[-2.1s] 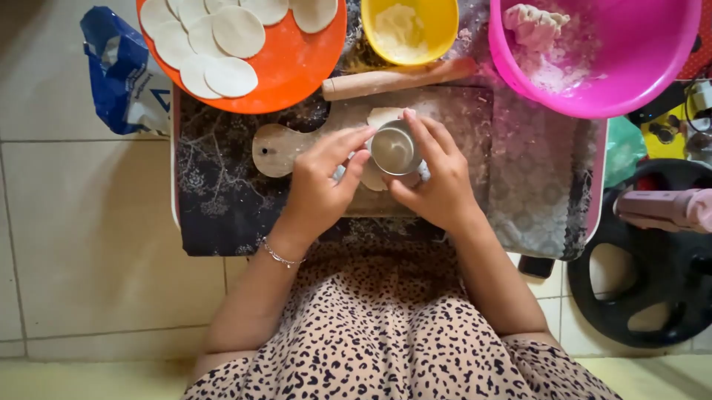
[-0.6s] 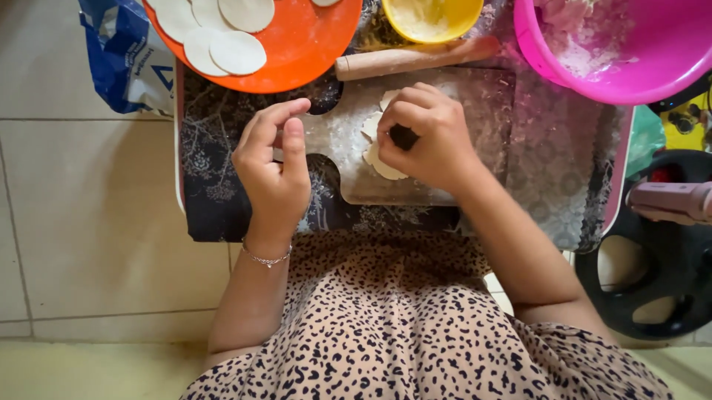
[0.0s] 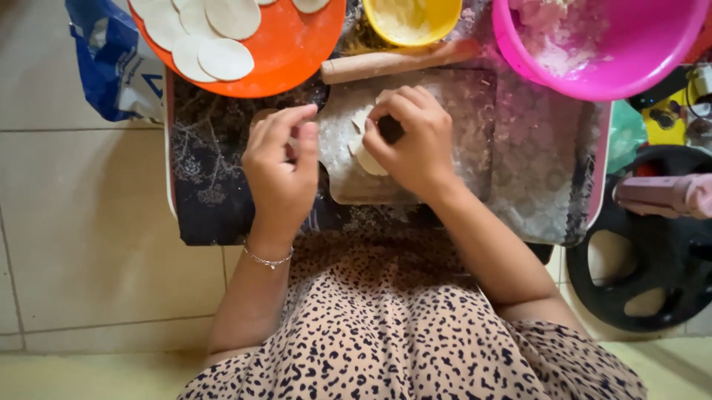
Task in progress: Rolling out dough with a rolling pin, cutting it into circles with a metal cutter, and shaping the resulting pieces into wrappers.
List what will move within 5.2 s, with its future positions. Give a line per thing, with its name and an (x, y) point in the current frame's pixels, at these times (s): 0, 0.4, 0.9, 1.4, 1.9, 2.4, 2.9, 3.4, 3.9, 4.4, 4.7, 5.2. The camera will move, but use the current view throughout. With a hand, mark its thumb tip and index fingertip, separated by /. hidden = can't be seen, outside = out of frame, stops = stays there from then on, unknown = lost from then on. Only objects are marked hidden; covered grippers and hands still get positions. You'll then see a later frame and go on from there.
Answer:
round metal cutter: (389, 129) (428, 125) (499, 117) (505, 125) stops
ragged piece of dough: (368, 144) (368, 144) (368, 144) (437, 134) stops
round dough wrapper: hidden (393, 141) (393, 141) (393, 141) (395, 142) (393, 140) (395, 141) (396, 143) (371, 134) (273, 34) (271, 9) (269, 3)
left hand: (311, 125)/(316, 110) (364, 163)/(342, 126) (362, 150)/(357, 125) (427, 114)/(428, 79) (401, 164)/(387, 110) (399, 169)/(397, 121) (400, 168)/(392, 117) (406, 167)/(400, 120) (366, 138)/(369, 133) (270, 13)/(268, 15) outside outside
right hand: (371, 120)/(377, 122) (431, 97)/(432, 95) (481, 101)/(485, 98) (417, 151)/(445, 118) (477, 142)/(494, 128) (560, 131)/(561, 121) (554, 132)/(554, 123) (554, 134)/(552, 124) (552, 140)/(550, 131) stops

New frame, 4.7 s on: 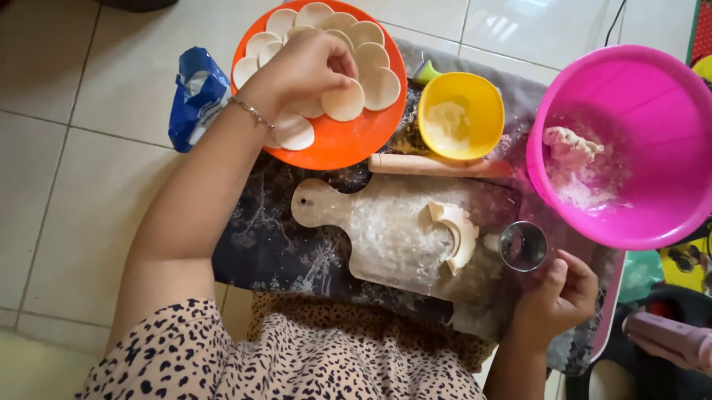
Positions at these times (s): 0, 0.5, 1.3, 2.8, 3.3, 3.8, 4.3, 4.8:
round metal cutter: (523, 246) (523, 246) (543, 253) (586, 258) stops
left hand: (351, 83)/(351, 83) (342, 72)/(349, 70) (448, 220)/(431, 205) (442, 222)/(445, 208) (437, 214)/(429, 219) (441, 209)/(437, 218) (442, 231)/(463, 220) (445, 251)/(469, 232)
right hand: (561, 264)/(561, 257) (562, 265)/(561, 259) (509, 258)/(534, 260) (475, 238)/(481, 236) (475, 235)/(481, 236) (476, 246)/(477, 231) (445, 282)/(466, 236) (450, 279)/(455, 264)

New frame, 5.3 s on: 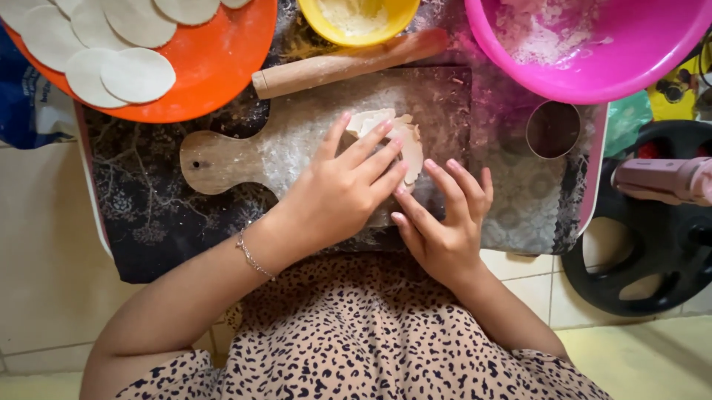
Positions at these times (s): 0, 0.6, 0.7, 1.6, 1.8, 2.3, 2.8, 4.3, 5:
ragged piece of dough: (403, 140) (398, 140) (398, 140) (396, 138) (394, 141) (382, 149) (399, 161) (413, 169) (405, 173)
left hand: (385, 184)/(404, 165) (389, 192)/(377, 127) (394, 209)/(371, 129) (373, 147)/(360, 116) (370, 146)/(367, 107) (345, 143)/(333, 114) (342, 149)/(322, 129) (405, 205)/(389, 190) (402, 198)/(401, 186)
right hand: (397, 214)/(398, 195) (415, 164)/(421, 129) (390, 184)/(412, 127) (407, 136)/(409, 98) (407, 142)/(399, 99) (377, 141)/(357, 111) (382, 146)/(383, 131) (415, 196)/(409, 185) (420, 184)/(409, 144)

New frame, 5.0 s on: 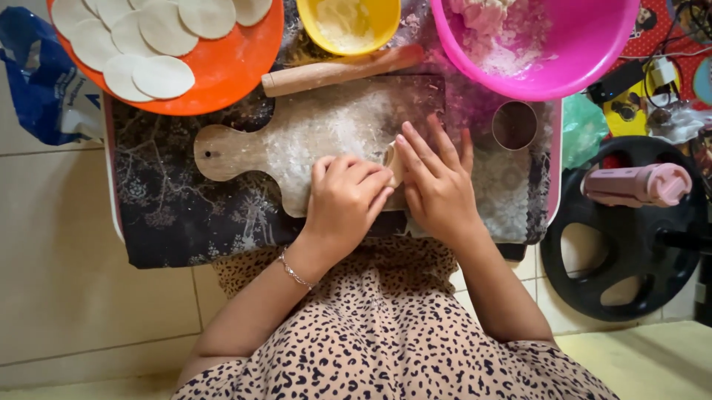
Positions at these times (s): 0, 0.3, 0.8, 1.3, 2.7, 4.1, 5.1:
ragged piece of dough: (393, 162) (393, 162) (394, 164) (392, 90) (363, 99) (318, 118) hidden
left hand: (390, 186)/(390, 176) (390, 187)/(388, 180) (380, 170)/(379, 156) (371, 112)/(373, 96) (366, 112)/(355, 75) (310, 66)/(334, 95) (286, 55)/(366, 69)
right hand: (406, 174)/(395, 138) (396, 181)/(395, 138) (401, 169)/(396, 126) (371, 110)/(379, 72) (363, 110)/(366, 91) (339, 141)/(341, 75) (348, 130)/(327, 92)

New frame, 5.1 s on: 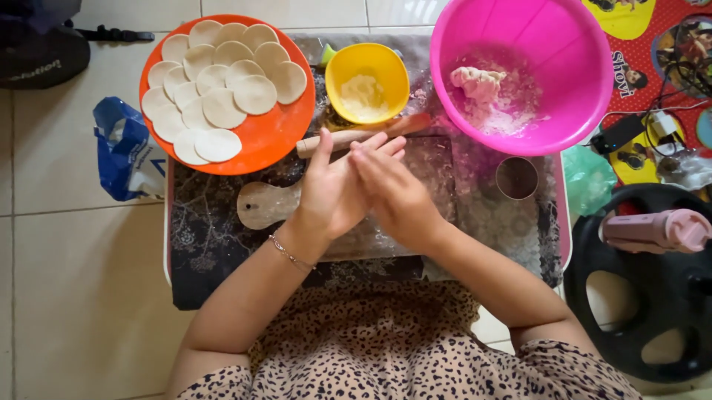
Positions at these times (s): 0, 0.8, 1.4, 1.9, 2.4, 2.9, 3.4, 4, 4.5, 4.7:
ragged piece of dough: hidden (414, 161) (408, 173) (415, 146) (415, 153) (414, 153) (413, 154) (416, 152) stops
left hand: (320, 127)/(384, 134) (284, 131)/(345, 121) (301, 150)/(350, 131) (287, 141)/(344, 126) (286, 139)/(342, 126) (284, 139)/(345, 131) (289, 137)/(343, 125) (293, 135)/(342, 126) (297, 135)/(347, 131) (297, 132)/(345, 127)
right hand: (371, 185)/(354, 155) (413, 144)/(399, 142) (400, 159)/(395, 158) (416, 125)/(408, 148) (404, 154)/(408, 139) (459, 117)/(440, 172) (407, 136)/(396, 142) (419, 119)/(421, 165) (479, 113)/(456, 168) (428, 129)/(410, 138)

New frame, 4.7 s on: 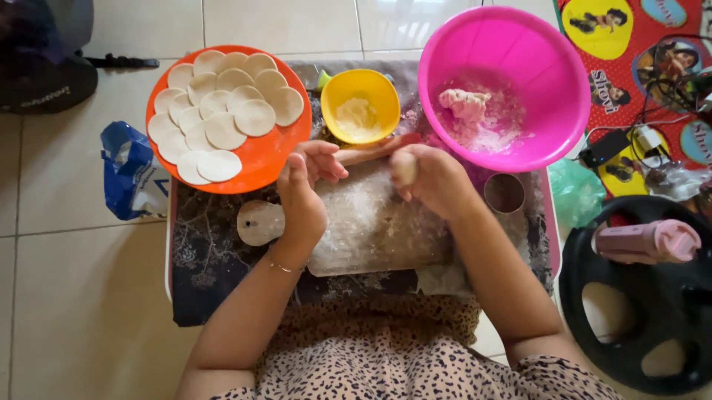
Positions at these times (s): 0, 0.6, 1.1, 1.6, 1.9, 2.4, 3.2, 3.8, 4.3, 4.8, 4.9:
ragged piece of dough: (405, 169) (405, 171) (405, 173) (408, 177) (410, 179) (417, 178) (423, 184) (406, 170) (408, 173) hidden hidden
right hand: (413, 149)/(396, 158) (442, 131)/(432, 177) (400, 160)/(390, 152) (444, 142)/(420, 196) (404, 153)/(393, 161) (418, 145)/(416, 191) (448, 137)/(422, 192) (411, 142)/(389, 160) (407, 154)/(396, 163) (446, 137)/(427, 188) (449, 136)/(430, 185)

